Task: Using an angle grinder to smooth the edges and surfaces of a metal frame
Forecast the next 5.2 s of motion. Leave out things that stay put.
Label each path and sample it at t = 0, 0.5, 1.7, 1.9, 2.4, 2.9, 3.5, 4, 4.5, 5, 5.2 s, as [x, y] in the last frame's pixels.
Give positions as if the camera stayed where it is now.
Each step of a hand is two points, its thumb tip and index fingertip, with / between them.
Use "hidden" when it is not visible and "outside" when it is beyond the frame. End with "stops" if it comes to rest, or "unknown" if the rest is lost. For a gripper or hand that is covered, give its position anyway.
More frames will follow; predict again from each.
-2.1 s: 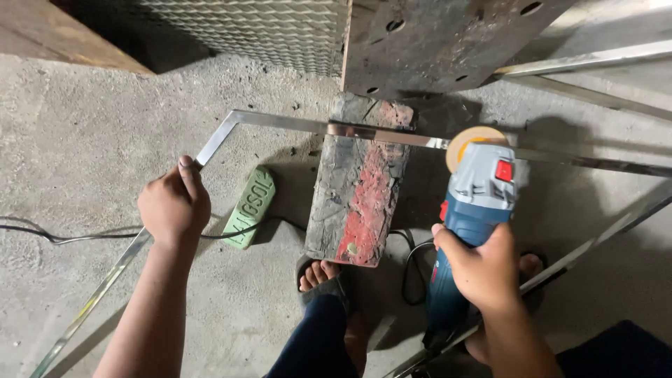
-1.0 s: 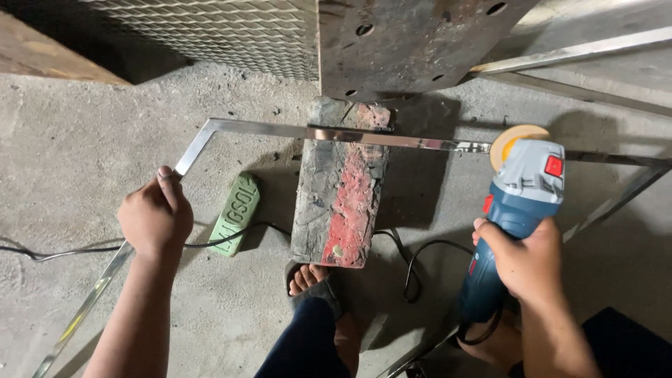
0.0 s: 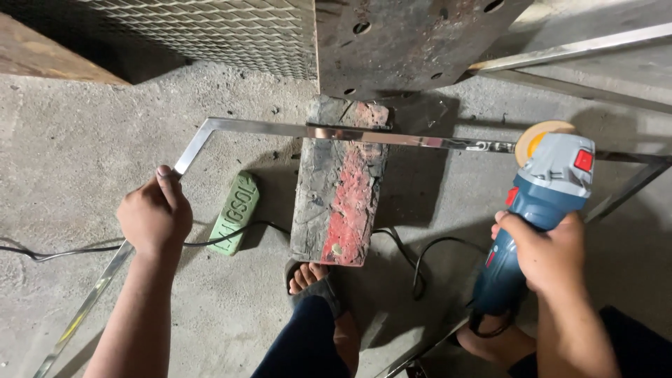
blue and grey angle grinder: [537, 208] [543, 211] [520, 211] [508, 204] [479, 203] [456, 203] [487, 202] [499, 203] [494, 207] [493, 209] [482, 207]
right hand: [500, 213]/[508, 211] [504, 215]/[515, 219] [486, 212]/[495, 203] [476, 212]/[478, 217] [450, 212]/[450, 225] [424, 213]/[441, 201] [450, 211]/[459, 204] [467, 212]/[473, 212] [463, 216]/[463, 227] [463, 219]/[462, 230] [451, 219]/[454, 230]

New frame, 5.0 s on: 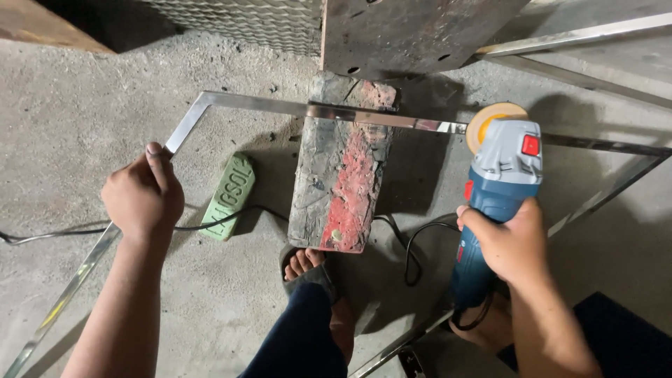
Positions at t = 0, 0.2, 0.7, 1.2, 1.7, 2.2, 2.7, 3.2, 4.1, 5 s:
blue and grey angle grinder: [497, 198] [486, 197] [452, 216] [451, 194] [468, 196] [461, 194] [468, 195] [454, 200] [517, 202] [556, 197]
left hand: [151, 146]/[171, 158] [152, 146]/[169, 173] [151, 147]/[171, 163] [154, 146]/[173, 163] [154, 145]/[169, 177] [151, 147]/[170, 170] [149, 148]/[169, 174] [151, 147]/[168, 178] [148, 148]/[170, 169] [145, 152]/[168, 181]
right hand: [465, 209]/[464, 219] [453, 208]/[456, 220] [418, 225]/[428, 210] [417, 204]/[426, 194] [435, 206]/[449, 202] [427, 203]/[441, 186] [436, 208]/[450, 207] [422, 211]/[431, 195] [483, 205]/[488, 207] [511, 197]/[526, 200]

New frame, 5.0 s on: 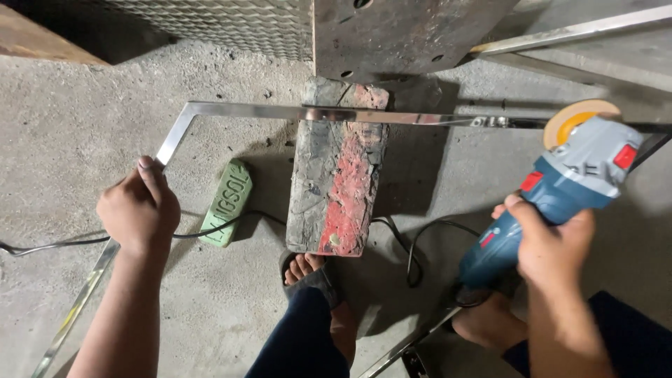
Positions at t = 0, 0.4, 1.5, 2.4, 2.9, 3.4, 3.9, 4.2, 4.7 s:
blue and grey angle grinder: [554, 195] [545, 195] [525, 188] [530, 187] [387, 182] [419, 179] [436, 179] [551, 186] [556, 190]
left hand: [142, 162]/[167, 189] [141, 162]/[165, 176] [141, 160]/[165, 174] [144, 163]/[166, 183] [144, 161]/[165, 183] [142, 161]/[165, 177] [145, 163]/[168, 176] [146, 163]/[167, 184] [145, 165]/[166, 179]
right hand: [510, 196]/[524, 199] [509, 196]/[520, 189] [491, 196]/[495, 199] [493, 188]/[505, 179] [361, 200]/[382, 197] [385, 189]/[417, 167] [404, 192]/[415, 170] [514, 184]/[526, 174] [517, 192]/[524, 193]

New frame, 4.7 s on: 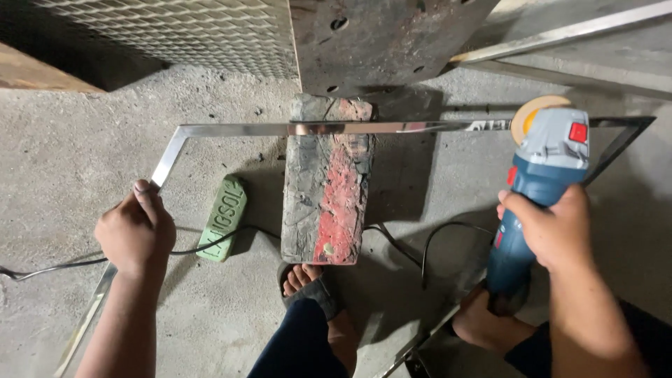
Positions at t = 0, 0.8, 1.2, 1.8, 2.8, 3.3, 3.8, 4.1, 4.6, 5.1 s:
blue and grey angle grinder: [540, 189] [537, 185] [501, 185] [479, 201] [437, 233] [418, 241] [413, 245] [411, 248] [429, 214] [418, 198]
green polishing compound bar: [223, 219] [223, 219] [223, 219] [227, 207] [292, 197] [315, 193] [312, 196] [310, 199] [249, 189] [232, 177]
left hand: [140, 185]/[162, 197] [138, 185]/[161, 193] [150, 197]/[128, 174] [248, 223]/[208, 207] [308, 225]/[274, 184] [331, 222]/[298, 185] [328, 228]/[298, 187] [325, 232]/[298, 188] [269, 212]/[234, 176] [249, 196]/[221, 171]
right hand: [503, 193]/[510, 193] [502, 189]/[513, 188] [470, 193]/[479, 191] [442, 216]/[454, 209] [412, 249]/[416, 246] [399, 266]/[400, 258] [394, 273]/[394, 269] [393, 276]/[394, 274] [401, 233]/[421, 219] [390, 213]/[431, 193]

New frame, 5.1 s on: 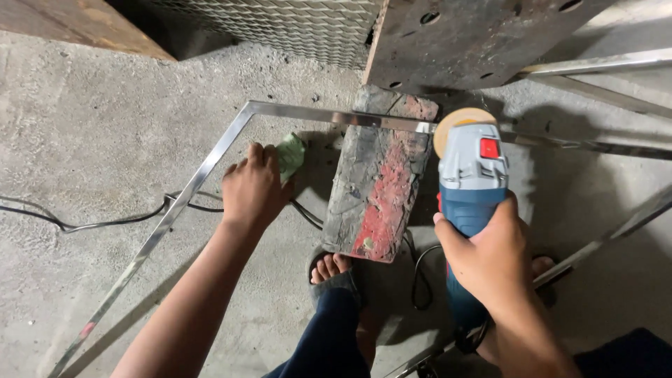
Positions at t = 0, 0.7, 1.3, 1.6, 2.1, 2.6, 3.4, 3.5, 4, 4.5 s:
blue and grey angle grinder: [471, 210] [494, 200] [506, 200] [477, 200] [465, 198] [443, 197] [456, 197] [438, 196] [458, 228] [536, 215]
green polishing compound bar: [284, 162] [266, 175] stops
left hand: [297, 182]/[273, 155] [214, 148]/[219, 172] [221, 150]/[222, 172] [220, 151]/[213, 184] [220, 148]/[217, 181] [221, 148]/[221, 175] [222, 150]/[220, 176] [221, 150]/[219, 175] [221, 148]/[218, 176] [215, 149]/[204, 144]
right hand: [441, 221]/[485, 207] [459, 208]/[501, 205] [472, 208]/[511, 202] [446, 208]/[487, 200] [434, 204]/[477, 196] [417, 205]/[460, 195] [433, 204]/[472, 196] [412, 205]/[452, 196] [431, 234]/[472, 230] [501, 214]/[542, 198]

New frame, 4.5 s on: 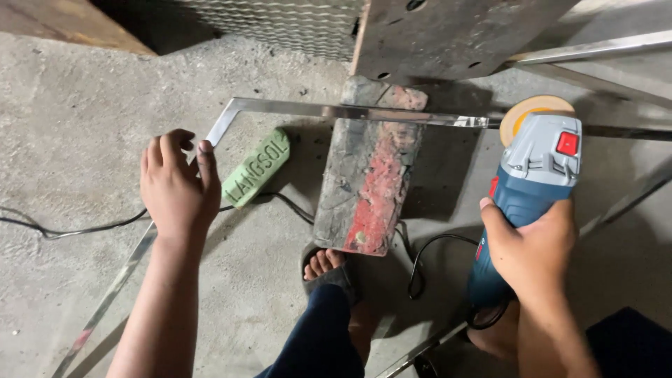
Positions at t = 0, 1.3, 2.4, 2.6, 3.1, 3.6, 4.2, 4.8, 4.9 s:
blue and grey angle grinder: [525, 202] outside [576, 193] [602, 191] [596, 191] [606, 190] [588, 190] [578, 187] [568, 191]
left hand: [200, 144]/[189, 139] [187, 141]/[202, 173] [190, 149]/[197, 188] [189, 148]/[191, 189] [187, 150]/[188, 188] [181, 151]/[183, 192] [183, 151]/[185, 193] stops
right hand: [491, 201]/[530, 184] outside [543, 206]/[584, 193] [566, 197]/[592, 183] [559, 203]/[582, 188] [570, 199]/[590, 200] [552, 199]/[579, 185] [545, 199]/[579, 181] [533, 205]/[564, 188]

